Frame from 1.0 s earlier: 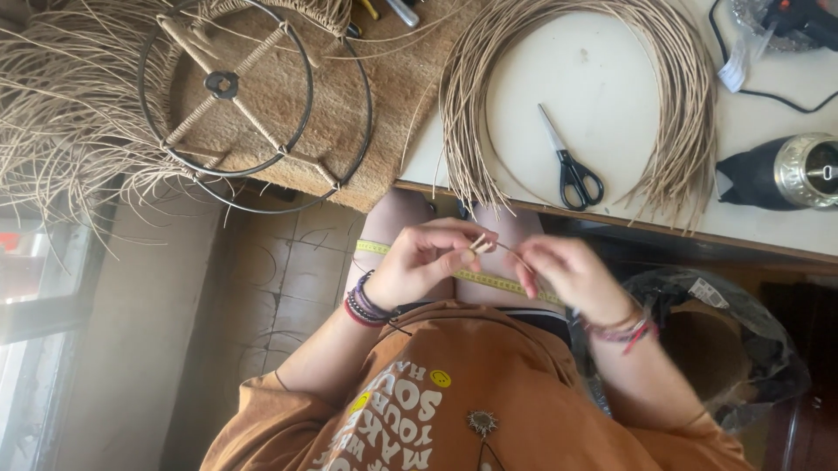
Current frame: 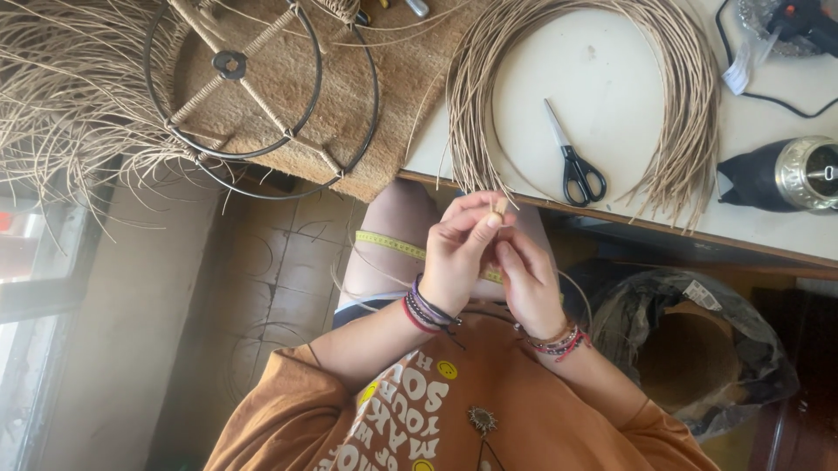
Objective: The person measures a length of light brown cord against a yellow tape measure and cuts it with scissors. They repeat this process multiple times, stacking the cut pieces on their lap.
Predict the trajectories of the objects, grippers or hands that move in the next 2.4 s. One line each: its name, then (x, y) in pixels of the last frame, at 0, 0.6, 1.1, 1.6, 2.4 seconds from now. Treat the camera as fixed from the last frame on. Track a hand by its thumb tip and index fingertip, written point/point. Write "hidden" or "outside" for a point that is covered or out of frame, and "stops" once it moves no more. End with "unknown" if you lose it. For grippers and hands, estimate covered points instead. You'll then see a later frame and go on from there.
small bunch of light brown cords: (499, 216) (459, 267) (479, 257) (500, 277) (443, 290)
left hand: (497, 217)/(509, 218) (519, 302)/(530, 233) (370, 246)/(371, 247) (507, 294)/(499, 285) (499, 294)/(492, 283)
right hand: (502, 239)/(486, 250) (505, 276)/(503, 293) (610, 290)/(605, 301) (523, 282)/(505, 274) (520, 285)/(498, 271)

